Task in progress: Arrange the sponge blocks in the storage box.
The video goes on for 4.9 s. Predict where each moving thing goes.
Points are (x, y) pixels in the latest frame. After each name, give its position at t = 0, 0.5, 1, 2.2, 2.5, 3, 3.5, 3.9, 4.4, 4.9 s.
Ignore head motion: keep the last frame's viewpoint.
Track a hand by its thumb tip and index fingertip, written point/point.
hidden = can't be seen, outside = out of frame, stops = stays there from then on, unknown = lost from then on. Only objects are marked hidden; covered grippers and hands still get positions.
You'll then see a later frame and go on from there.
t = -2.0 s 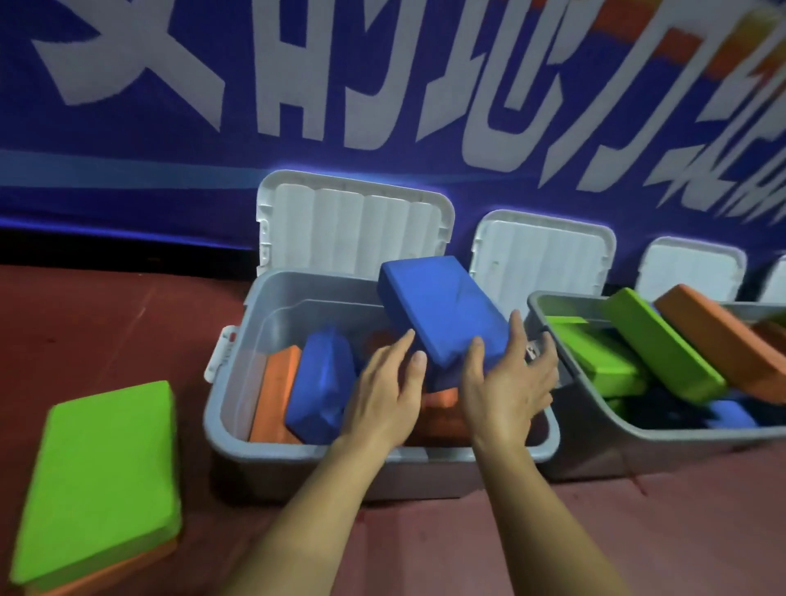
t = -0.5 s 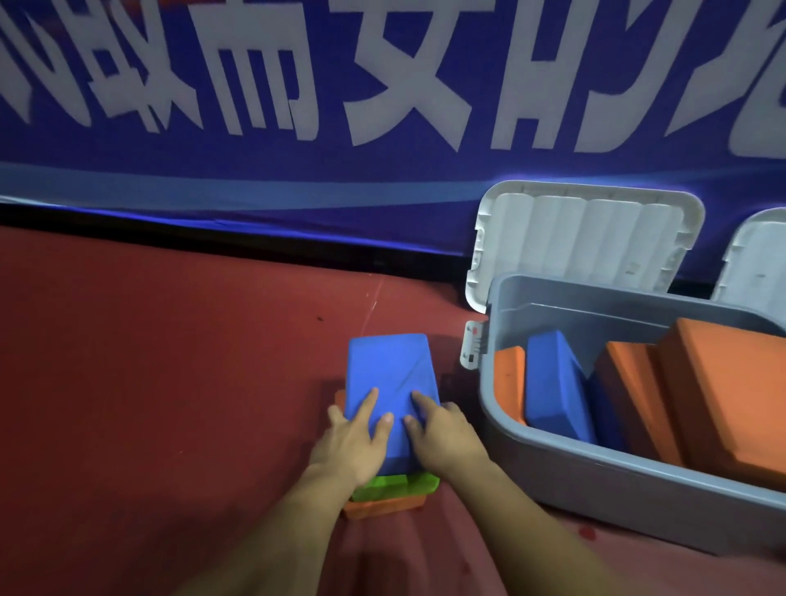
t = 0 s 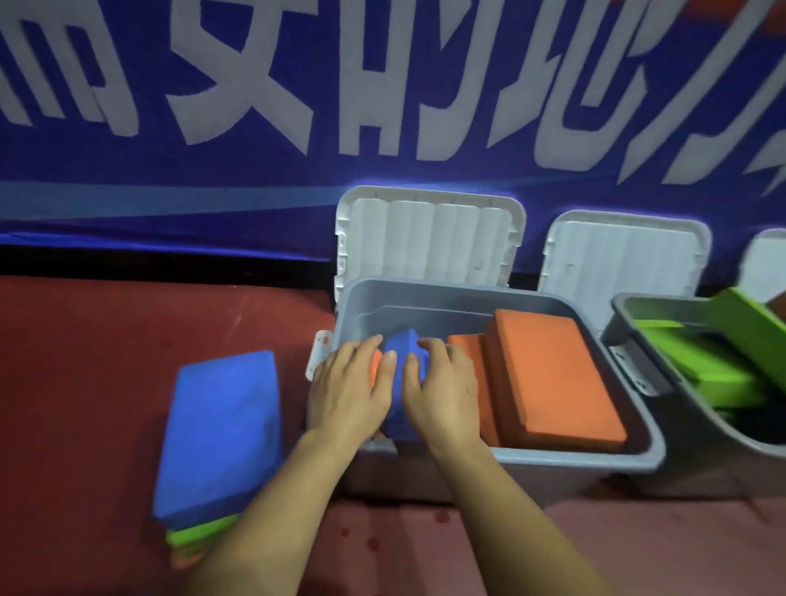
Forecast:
orange sponge block: (553, 379) (553, 366) (429, 297) (213, 457) stops
orange sponge block: (476, 381) (476, 381) (476, 381) (493, 386) (489, 383) (369, 303) (237, 355) (210, 369) stops
left hand: (388, 355)/(378, 344) (541, 386)/(524, 359) (414, 309)/(398, 277) (490, 378)/(469, 362) (511, 385)/(483, 364) (365, 307)/(354, 286) (187, 362)/(177, 341) (357, 343)/(346, 328) (572, 325)/(529, 309) (548, 309)/(523, 315)
right hand: (413, 357)/(420, 346) (585, 388)/(605, 375) (446, 322)/(466, 302) (526, 381)/(548, 374) (522, 387)/(547, 384) (387, 318)/(411, 295) (212, 360)/(252, 326) (383, 363)/(397, 342) (581, 354)/(587, 338) (563, 339)/(562, 329)

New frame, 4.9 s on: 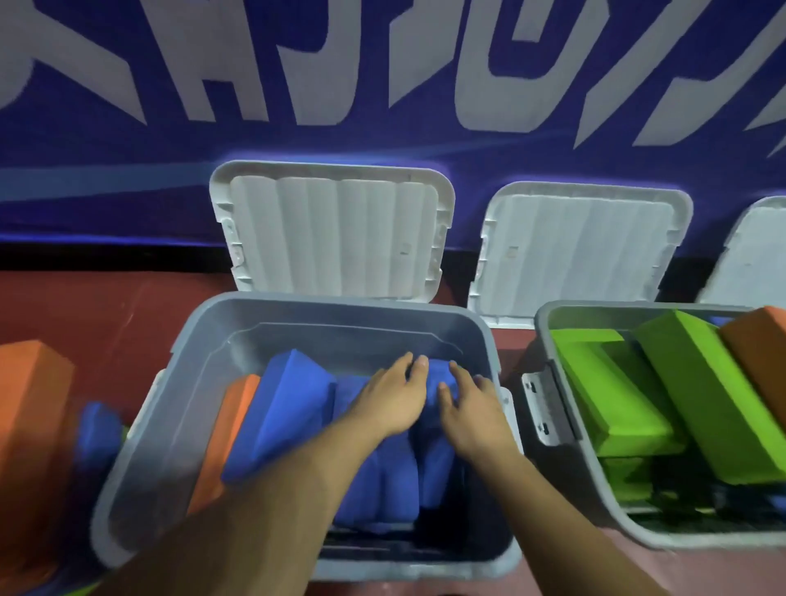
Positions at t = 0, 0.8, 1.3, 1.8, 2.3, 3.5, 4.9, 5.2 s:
blue sponge block: (437, 418) (442, 403) (454, 375) (444, 364) (447, 368) (444, 374) stops
blue sponge block: (381, 461) (381, 461) (381, 461) (381, 461) (381, 461) (380, 422) (456, 476) (450, 475)
left hand: (423, 356)/(408, 348) (430, 338)/(430, 353) (445, 343)/(446, 344) (439, 342)/(439, 340) (382, 348)/(366, 342) (355, 333)/(351, 326) (451, 437)/(448, 406) (445, 429)/(443, 394)
right hand: (444, 387)/(456, 364) (450, 374)/(457, 377) (464, 376)/(471, 360) unknown

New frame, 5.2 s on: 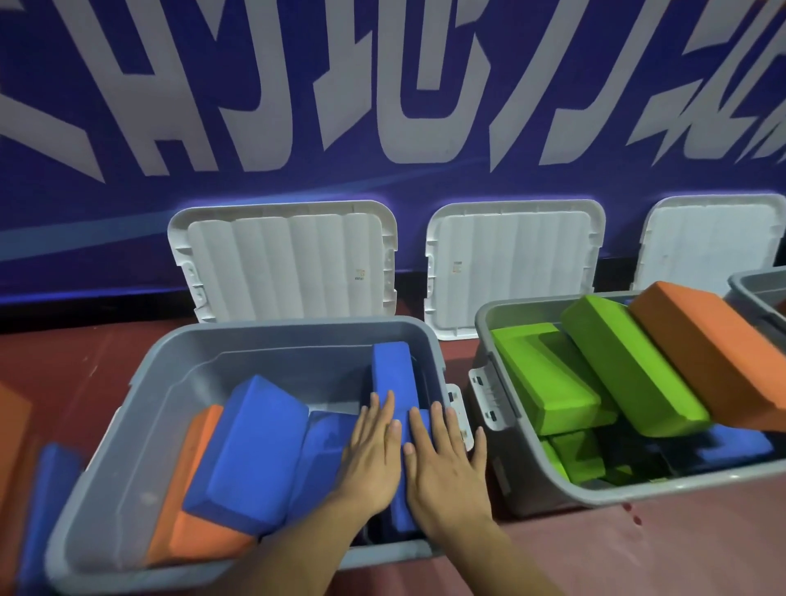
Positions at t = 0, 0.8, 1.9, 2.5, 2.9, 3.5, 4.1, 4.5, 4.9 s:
blue sponge block: (407, 469) (397, 480) (414, 486) (408, 477) (427, 480) stops
blue sponge block: (322, 465) (322, 465) (322, 465) (322, 465) (273, 455) (288, 452) (282, 469) (272, 482) (272, 481)
blue sponge block: (247, 455) (247, 455) (247, 455) (247, 455) (264, 448) (258, 458) stops
left hand: (393, 421)/(391, 391) (380, 427)/(371, 396) (390, 393)/(377, 371) (350, 384)/(344, 366) (254, 419)/(243, 396) (293, 434)/(283, 424) (274, 426)/(272, 415) (266, 426)/(248, 395) (276, 412)/(243, 383)
right hand: (410, 448)/(412, 412) (403, 453)/(411, 436) (423, 397)/(419, 365) (401, 399)/(407, 376) (311, 438)/(320, 414) (318, 417)/(333, 401) (303, 426)/(338, 421) (298, 424)/(315, 410) (304, 417)/(322, 409)

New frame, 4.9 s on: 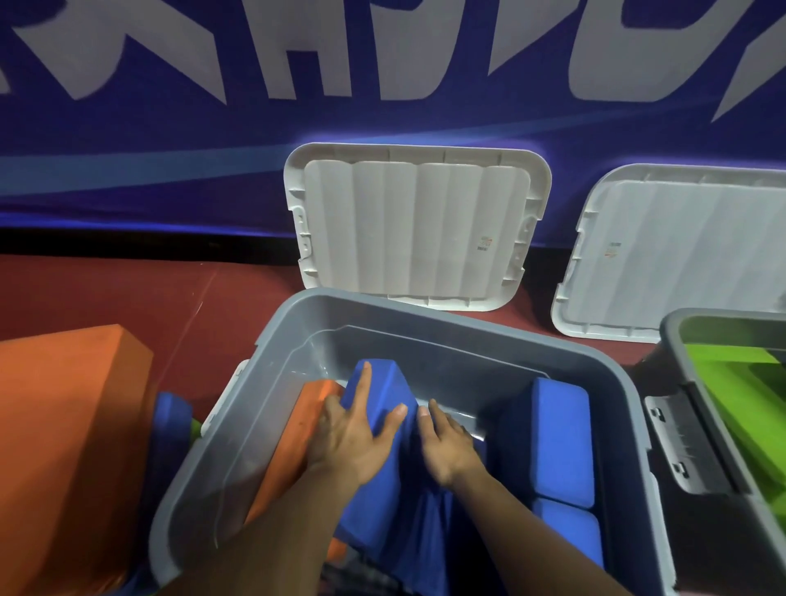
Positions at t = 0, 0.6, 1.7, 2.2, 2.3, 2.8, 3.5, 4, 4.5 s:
blue sponge block: (424, 522) (417, 513) (459, 491) (488, 526) (479, 514) (473, 500) (499, 421) (507, 419) (503, 414)
blue sponge block: (372, 452) (372, 433) (400, 413) (403, 464) (403, 464) (403, 464) (403, 464) (403, 464) (393, 513)
left hand: (400, 406)/(361, 362) (387, 387)/(360, 351) (393, 378)/(381, 349) (467, 375)/(454, 382) (456, 392)/(448, 394) (448, 400)/(441, 407) (477, 354)/(469, 347) (486, 362)/(484, 348) (414, 396)/(408, 371)
right hand: (422, 411)/(434, 401) (430, 403)/(437, 420) (424, 460)/(435, 404) (509, 444)/(505, 422) (501, 437)/(501, 430) (471, 472)/(481, 445) (488, 413)/(505, 369) (524, 416)/(538, 377) (478, 418)/(482, 379)

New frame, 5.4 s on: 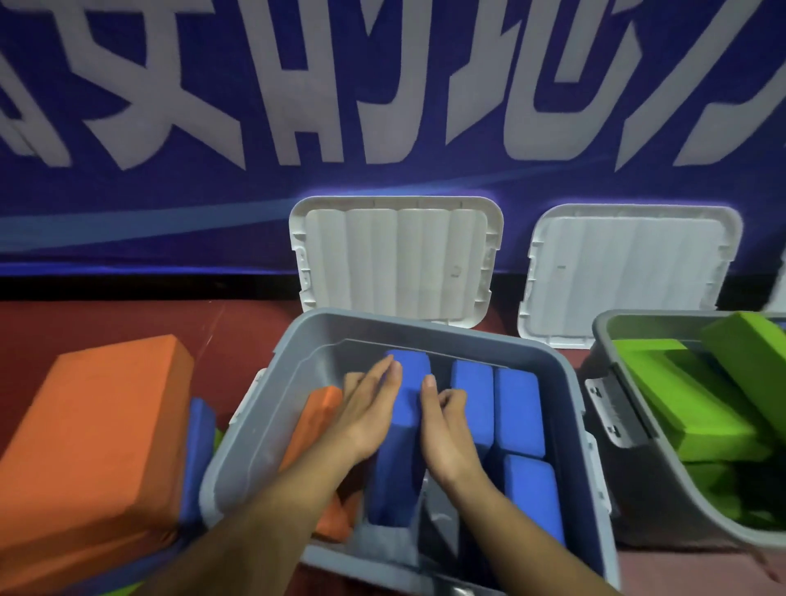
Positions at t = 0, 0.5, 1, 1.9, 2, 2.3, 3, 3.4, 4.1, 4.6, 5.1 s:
blue sponge block: (399, 433) (491, 489) (477, 505) (457, 499) (462, 491) stops
orange sponge block: (316, 449) (316, 449) (316, 449) (316, 449) (316, 449) (333, 465) (362, 463) (424, 378) (429, 398) stops
left hand: (390, 366)/(388, 354) (481, 447)/(476, 409) (467, 445)/(457, 413) (439, 433)/(429, 399) (399, 411)/(388, 380) (339, 398)/(330, 376) (370, 375)/(369, 390) (402, 350)/(412, 338) (411, 368)/(420, 355) (410, 362)/(409, 347) (227, 395)/(240, 367)
right hand: (428, 376)/(428, 406) (496, 450)/(523, 400) (490, 481)/(500, 439) (472, 467)/(498, 417) (438, 457)/(457, 404) (358, 429)/(374, 404) (392, 382)/(404, 380) (419, 369)/(438, 348) (428, 386)/(442, 360) (424, 379)/(438, 352) (250, 391)/(272, 360)

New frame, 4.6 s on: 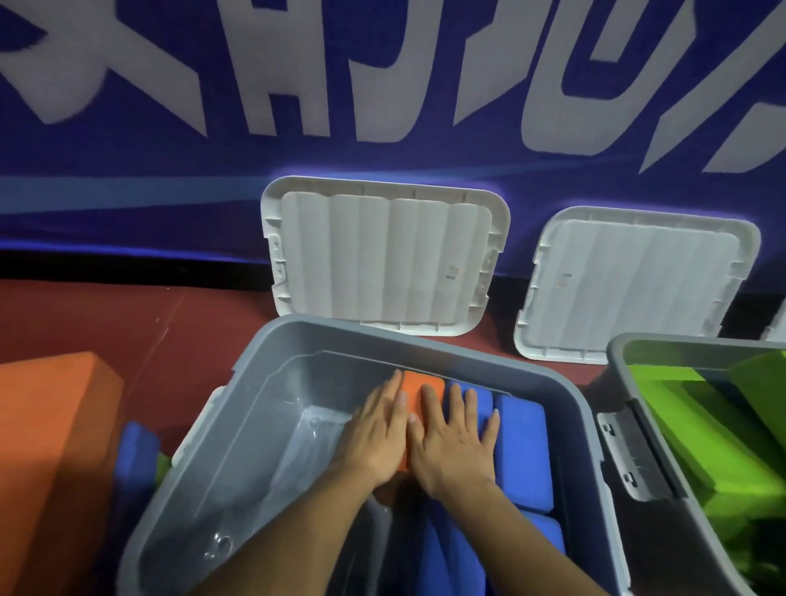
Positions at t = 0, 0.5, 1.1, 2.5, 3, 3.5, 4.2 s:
orange sponge block: (52, 461) (52, 461) (47, 457) (398, 578) (401, 564) (397, 557) outside
left hand: (400, 390)/(398, 368) (142, 475)/(175, 412) outside (391, 569)/(398, 447) (407, 564)/(400, 485) (425, 561)/(397, 486) (196, 576)/(210, 466)
right hand: (416, 412)/(433, 376) (184, 454)/(221, 399) outside/(30, 459) (415, 497)/(481, 429) (411, 524)/(452, 470) (411, 531)/(449, 478) (231, 525)/(257, 453)

